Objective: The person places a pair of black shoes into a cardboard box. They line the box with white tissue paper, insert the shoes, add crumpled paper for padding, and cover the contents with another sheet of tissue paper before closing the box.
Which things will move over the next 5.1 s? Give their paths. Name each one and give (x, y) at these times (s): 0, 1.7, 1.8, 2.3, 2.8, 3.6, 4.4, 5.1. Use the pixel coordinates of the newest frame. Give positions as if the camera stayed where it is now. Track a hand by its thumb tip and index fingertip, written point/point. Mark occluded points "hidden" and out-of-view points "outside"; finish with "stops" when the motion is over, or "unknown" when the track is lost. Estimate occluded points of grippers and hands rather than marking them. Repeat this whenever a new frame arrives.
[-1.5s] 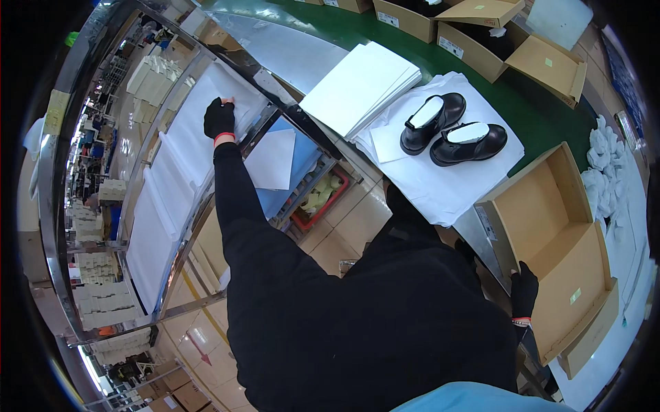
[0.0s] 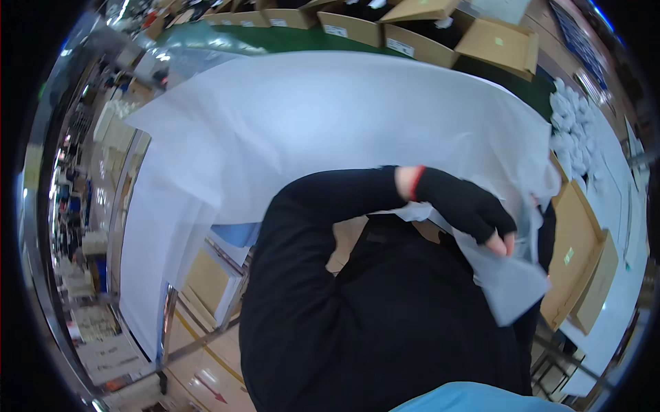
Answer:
translucent white tissue sheet: (351, 118) (538, 212) (533, 210) (535, 247) (530, 257) (526, 256) (539, 251) (539, 251)
black leather ankle boot: (388, 117) (388, 117) (388, 117) (388, 117) (388, 117) (388, 117) (349, 102) (529, 220)
left hand: (497, 250)/(504, 249) (473, 182)/(469, 179) (482, 189)/(474, 184) (466, 215)/(445, 215) (456, 178)/(464, 161) (480, 231)/(487, 192) (332, 68)/(332, 75) (489, 206)/(491, 176)

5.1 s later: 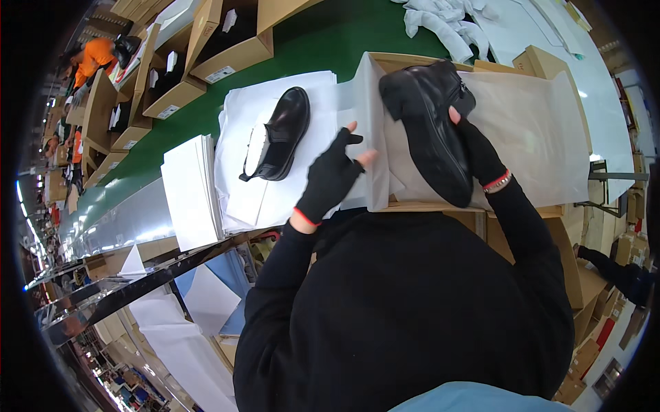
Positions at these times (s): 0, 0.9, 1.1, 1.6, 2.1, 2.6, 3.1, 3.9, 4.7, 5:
translucent white tissue sheet: (474, 134) (474, 134) (474, 134) (474, 134) (474, 134) (474, 134) (474, 134) (474, 134) (460, 145) (446, 149)
black leather ankle boot: (431, 124) (395, 110) stops
crumpled white paper wad: (438, 33) (438, 33) (438, 33) (411, 21) (334, 187) (369, 167) (361, 186) (390, 185) (376, 186) (376, 186)
left hand: (370, 157)/(352, 124) (368, 179)/(362, 136) (367, 182)/(359, 141) (372, 149)/(327, 100) (325, 168)/(308, 136) (371, 199)/(360, 172) (324, 170)/(311, 145) (377, 189)/(392, 164) (332, 176)/(316, 160) (361, 158)/(347, 137)
right hand: (453, 108)/(428, 118) (426, 93)/(426, 95) (459, 35)/(462, 32) (461, 35)/(441, 30) (372, 227)/(353, 172) (366, 202)/(396, 129) (357, 221)/(362, 176) (396, 136)/(371, 113) (402, 136)/(390, 109) (422, 112)/(409, 83)

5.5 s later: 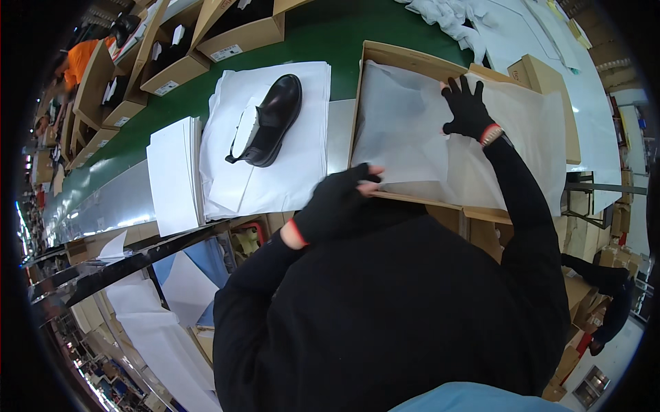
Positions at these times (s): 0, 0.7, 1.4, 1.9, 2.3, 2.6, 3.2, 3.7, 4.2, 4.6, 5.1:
black leather ankle boot: (267, 122) (267, 122) (267, 122) (267, 122) (267, 122) (274, 117) (413, 140) (404, 156) (397, 162) stops
stiff white paper sheet: (172, 177) (183, 170) (154, 144) (420, 127) (405, 85) stops
crumpled white paper wad: hidden hidden hidden hidden hidden hidden hidden (483, 40) (465, 41) (475, 4) (404, 83)
left hand: (372, 185)/(379, 170) (181, 185)/(156, 196) (139, 175)/(133, 168) (397, 141)/(392, 107) (390, 124)/(381, 79) (271, 137)/(263, 103) (415, 131)/(404, 108) (401, 156)/(400, 130) (403, 152)/(401, 129) (389, 90)/(368, 63) (407, 121)/(381, 72)
right hand: (450, 134)/(445, 86) (425, 174)/(409, 134) (454, 155)/(457, 116) (479, 158)/(494, 126) (475, 155)/(494, 130) (478, 147)/(492, 129) (464, 142)/(476, 125) (493, 81)/(498, 76) (457, 68)/(466, 64) (489, 45)/(506, 19) (446, 107)/(450, 59)

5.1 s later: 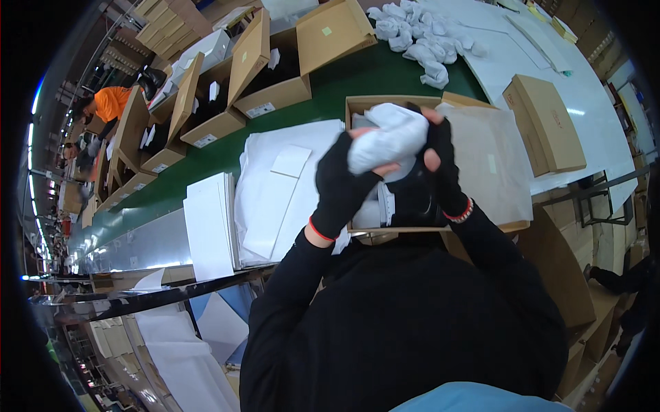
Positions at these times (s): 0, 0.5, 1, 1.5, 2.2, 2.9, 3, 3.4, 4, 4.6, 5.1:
translucent white tissue sheet: (480, 160) (480, 160) (480, 160) (464, 171) (372, 173) (362, 178) (369, 183) (365, 175) (346, 191) (374, 165) (355, 190)
crumpled white paper wad: (388, 139) (406, 160) (419, 116) (423, 124) hidden hidden hidden hidden hidden hidden hidden
left hand: (396, 169)/(369, 132) (413, 190)/(389, 139) (412, 131)/(414, 104) (420, 131)/(417, 116) (322, 198)/(326, 168) (314, 232)/(329, 194) (315, 232)/(334, 199) (337, 223)/(346, 216) (348, 211)/(357, 207) (368, 231)/(360, 226) (350, 201)/(337, 181)
right hand: (424, 152)/(428, 107) (411, 159)/(413, 141) (496, 172)/(516, 165) (504, 180)/(508, 176) (434, 138)/(406, 133) (366, 153)/(360, 133) (354, 160)/(349, 133) (351, 162)/(350, 126) (366, 153)/(362, 125) (363, 152)/(354, 127) (481, 127)/(497, 112)

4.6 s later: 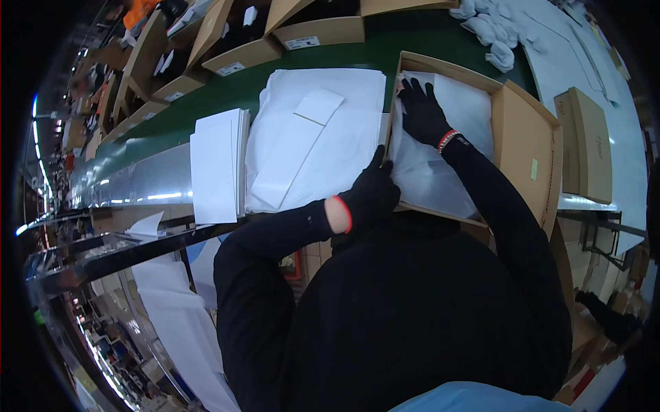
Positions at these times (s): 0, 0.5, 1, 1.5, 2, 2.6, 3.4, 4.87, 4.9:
brown cardboard shoe box: (476, 149) (476, 149) (504, 134) (452, 146) (487, 162) (626, 168) (623, 163) (604, 198) (604, 198)
translucent white tissue sheet: (441, 149) (416, 177) (416, 177) hidden hidden hidden hidden hidden hidden
brown cardboard shoe box: (322, 23) (322, 23) (322, 23) (322, 23) (322, 23) (322, 23) (322, 23) (413, 27) (420, 35)
pair of black ankle boots: (329, 3) (329, 3) (329, 3) (329, 3) (329, 3) (329, 3) (329, 3) (400, 9) (410, 15)
left hand: (393, 202)/(385, 194) (386, 168)/(374, 142) (438, 190)/(430, 169) (450, 182)/(423, 142) (425, 188)/(423, 148) (595, 162)/(593, 147) (434, 148)/(438, 124) (323, 126)/(304, 112) (323, 126)/(303, 113)
right hand: (404, 114)/(401, 85) (529, 126)/(549, 118) (591, 152)/(598, 142) (499, 149)/(492, 141) (505, 188)/(491, 177) (630, 228)/(631, 216) (610, 136)/(615, 125) (462, 50)/(462, 41) (475, 64)/(475, 55)

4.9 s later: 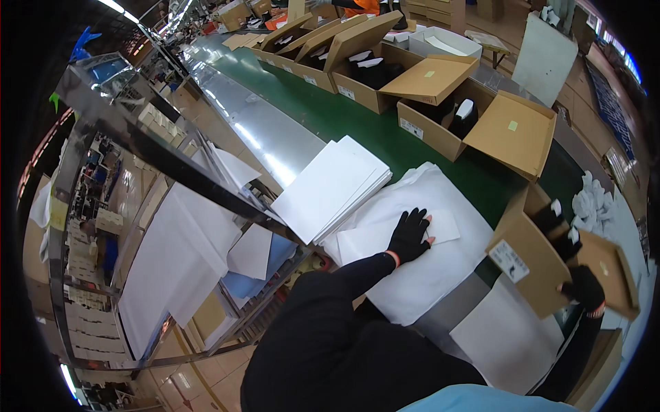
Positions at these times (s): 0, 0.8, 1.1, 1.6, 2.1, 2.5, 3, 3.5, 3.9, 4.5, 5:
brown cardboard shoe box: (552, 252) (522, 334) (520, 343) (516, 342) (515, 336) (515, 333) (515, 336) (514, 358) stops
pair of black ankle boots: (557, 227) (514, 311) (512, 307) (485, 264) (411, 240) stops
translucent white tissue sheet: hidden hidden (178, 264) (178, 264) (178, 264) (178, 264) (176, 253) (180, 248) (451, 288) (505, 323) (513, 322)
left hand: (432, 239)/(428, 216) (511, 352)/(544, 311) (528, 322)/(538, 292) (452, 267)/(458, 227) (366, 225)/(370, 226) (185, 185)/(194, 193) (185, 193)/(190, 196) (194, 194)/(202, 189) (446, 360)/(470, 336) (440, 240)/(444, 209) (469, 192)/(474, 174)
right hand: (559, 294)/(564, 286) (467, 348)/(472, 341) (470, 351)/(475, 339) (469, 352)/(476, 341) (471, 353)/(477, 342) (470, 353)/(476, 341) (471, 351)/(479, 339) (490, 356)/(497, 338) (518, 335)/(522, 321) (579, 407)/(583, 398) outside

